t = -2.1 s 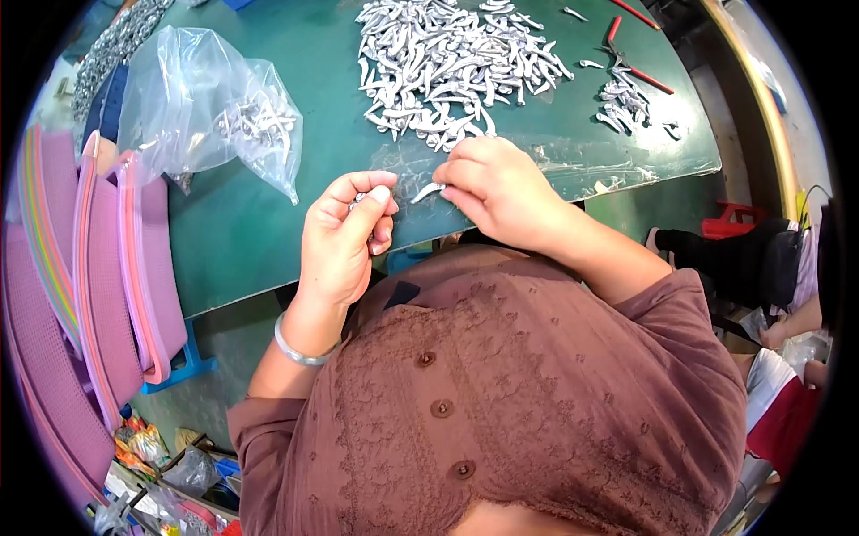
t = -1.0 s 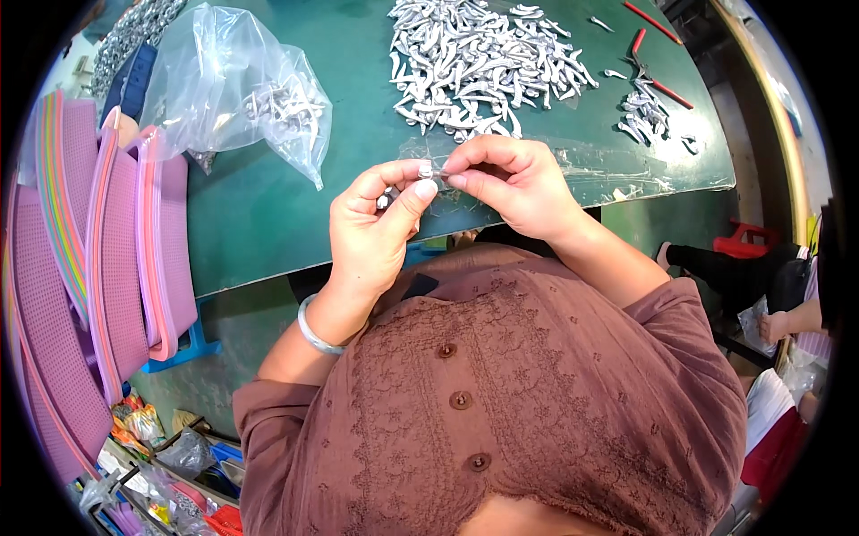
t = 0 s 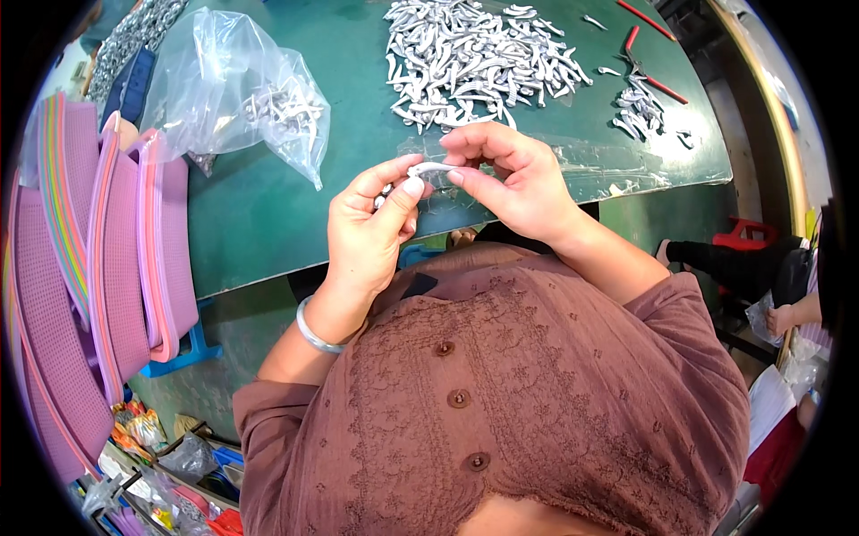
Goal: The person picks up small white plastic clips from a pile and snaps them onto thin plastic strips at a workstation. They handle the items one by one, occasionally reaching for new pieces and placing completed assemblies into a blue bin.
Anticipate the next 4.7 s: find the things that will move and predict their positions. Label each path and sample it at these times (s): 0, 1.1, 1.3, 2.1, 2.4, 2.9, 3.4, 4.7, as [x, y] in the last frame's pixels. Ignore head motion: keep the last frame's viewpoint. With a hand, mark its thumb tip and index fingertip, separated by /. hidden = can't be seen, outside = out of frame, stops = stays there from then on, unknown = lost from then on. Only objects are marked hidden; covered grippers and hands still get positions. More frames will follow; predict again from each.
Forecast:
white curved horn-shaped piece: [428, 166] [428, 176] [429, 177] [429, 177] [429, 177] [401, 185] [389, 200] hidden
small bunch of white curved pieces: [383, 198] [382, 194] [381, 192] [382, 191] [382, 191] [384, 201] [365, 213] [271, 272]
left hand: [418, 182]/[418, 159] [409, 182]/[416, 158] [409, 180]/[416, 158] [409, 180]/[416, 160] [407, 176]/[416, 161] [376, 169]/[392, 160] [362, 170]/[376, 157] [251, 254]/[258, 244]
right hand: [460, 175]/[448, 146] [462, 169]/[450, 153] [464, 168]/[449, 152] [463, 169]/[449, 153] [463, 170]/[448, 155] [466, 126]/[463, 113] [484, 146]/[481, 135] [503, 108]/[493, 95]

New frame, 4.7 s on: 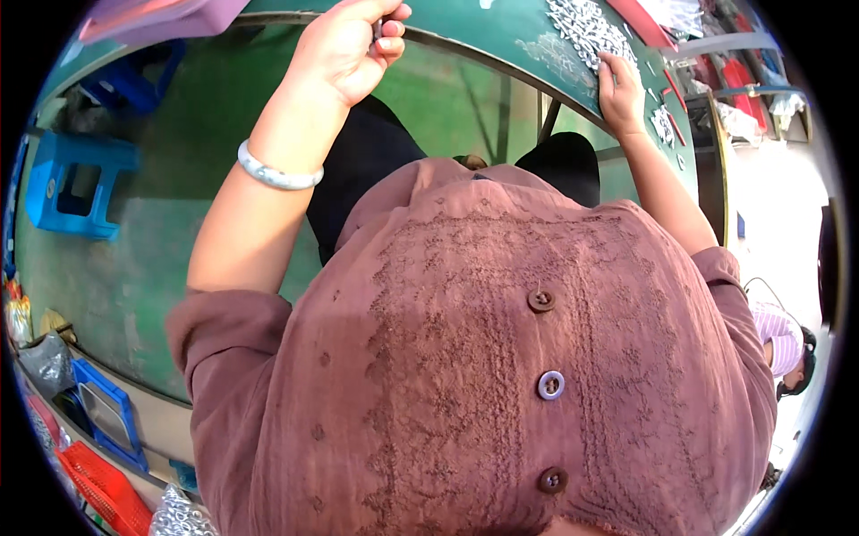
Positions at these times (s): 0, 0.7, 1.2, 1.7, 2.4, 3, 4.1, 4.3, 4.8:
small bunch of white curved pieces: [377, 28] [237, 82] hidden hidden hidden hidden hidden hidden hidden
left hand: outside [242, 46]/[253, 39] unknown
right hand: [603, 64]/[601, 54] [614, 72]/[616, 62] [618, 100]/[628, 90] [633, 125]/[643, 115] [618, 235]/[629, 231] [576, 235]/[578, 228] [534, 240]/[532, 236] [561, 227]/[557, 224] [551, 307]/[551, 309]

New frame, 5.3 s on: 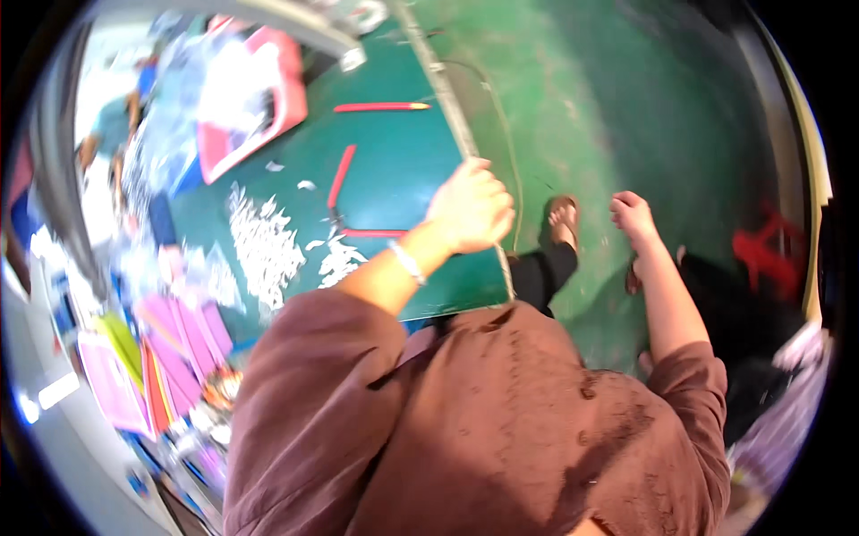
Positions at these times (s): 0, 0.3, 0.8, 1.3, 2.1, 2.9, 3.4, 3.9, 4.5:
left hand: [506, 214]/[502, 206] [492, 200]/[508, 169] [469, 197]/[467, 170] [455, 252]/[461, 230] [462, 260]/[471, 233] [475, 188]/[480, 154] [490, 186]/[484, 159] [176, 482]/[173, 486] [199, 400]/[195, 400]
right hand: [613, 202]/[610, 200] [611, 137]/[611, 138] [561, 112]/[562, 115] [492, 95]/[489, 96] [485, 104]/[483, 104] [568, 131]/[559, 129] [529, 85]/[545, 102] outside [280, 498]/[254, 488]

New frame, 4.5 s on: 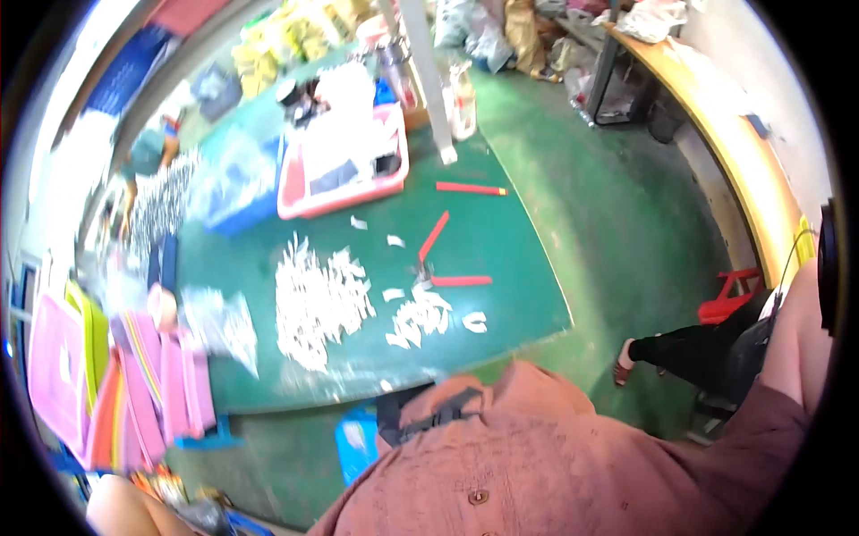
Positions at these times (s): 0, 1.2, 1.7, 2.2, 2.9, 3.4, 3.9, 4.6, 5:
white curved horn-shaped piece: hidden hidden [266, 389] [246, 373] [256, 373] [278, 378] [289, 371] [282, 381] [278, 376]
left hand: [249, 403]/[248, 398] [168, 467]/[161, 467] [260, 401]/[264, 394] [250, 381]/[242, 370] [256, 379]/[252, 371] [275, 382]/[273, 371] [281, 369]/[282, 362] [279, 364]/[284, 358] [289, 372]/[291, 360]
right hand: [537, 421]/[514, 403] [290, 520]/[271, 504] [268, 397]/[257, 355] [255, 377]/[239, 339] [265, 377]/[258, 346] [287, 381]/[280, 348] [316, 362]/[309, 347] [300, 348]/[302, 346] [304, 367]/[302, 365]

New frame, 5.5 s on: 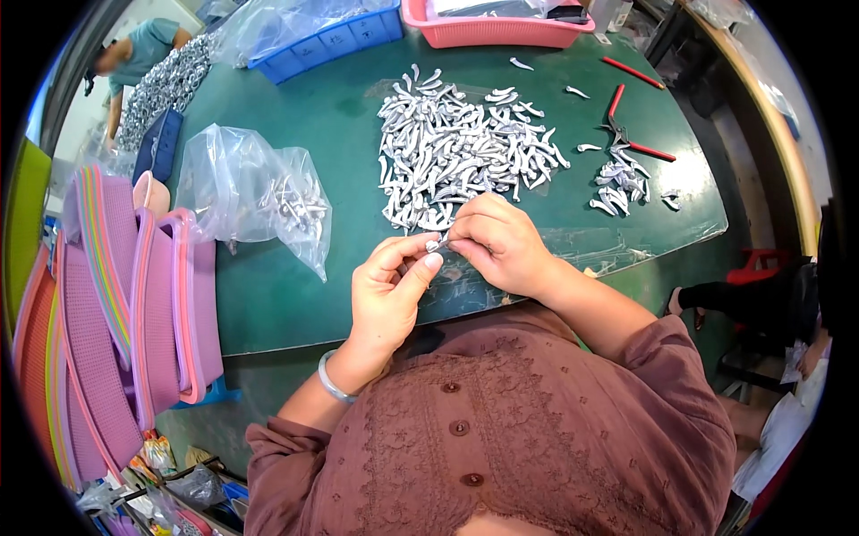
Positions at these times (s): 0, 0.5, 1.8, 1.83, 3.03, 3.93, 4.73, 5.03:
white curved horn-shaped piece: [438, 244] [425, 238] [396, 241] [394, 243] hidden hidden hidden hidden
left hand: [436, 256]/[435, 236] [405, 236]/[415, 240] [372, 231]/[390, 232] [370, 230]/[387, 232] [425, 251]/[424, 236] stops
right hand: [458, 244]/[460, 237] [467, 224]/[458, 224] [454, 224]/[452, 220] [454, 226]/[453, 222] [439, 240]/[443, 232] [439, 241]/[439, 232] [440, 238]/[441, 226] [447, 236]/[446, 227]

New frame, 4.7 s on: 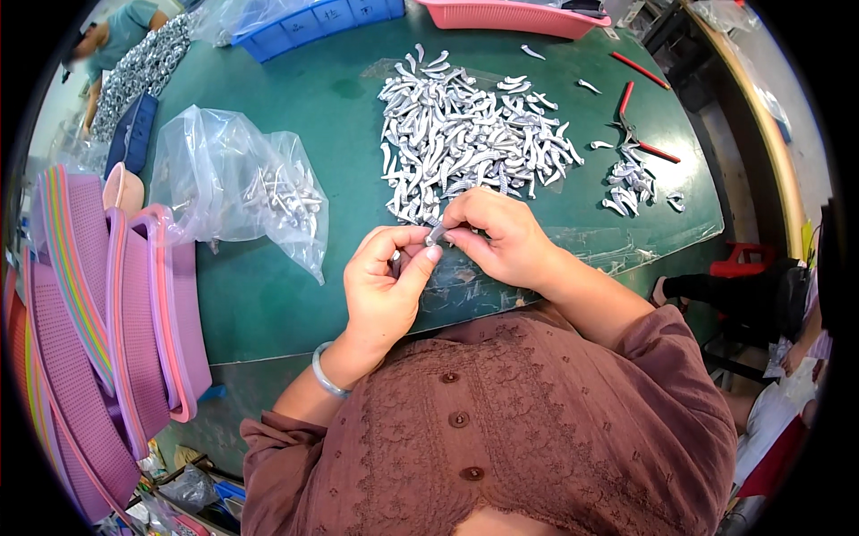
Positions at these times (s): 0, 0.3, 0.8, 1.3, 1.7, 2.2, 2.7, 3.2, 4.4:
white curved horn-shaped piece: [395, 264] [399, 258] [395, 273] [403, 266] [411, 260] [421, 251] [414, 255] hidden hidden
white curved horn-shaped piece: hidden hidden hidden hidden hidden [462, 237] [455, 236] [447, 235] [436, 246]
left hand: [433, 251]/[427, 237] [434, 250]/[429, 234] [394, 235]/[412, 226] [406, 242]/[418, 235] [418, 244]/[429, 237] [457, 250]/[463, 233] [453, 253]/[455, 237] [422, 235]/[430, 234] [415, 242]/[428, 229]
right hand: [453, 236]/[456, 224] [461, 234]/[462, 225] [630, 182]/[631, 173] [540, 192]/[534, 185] [533, 203]/[536, 197] [476, 236]/[471, 232] [473, 239]/[468, 232] [476, 227]/[458, 222] [510, 251]/[507, 241]

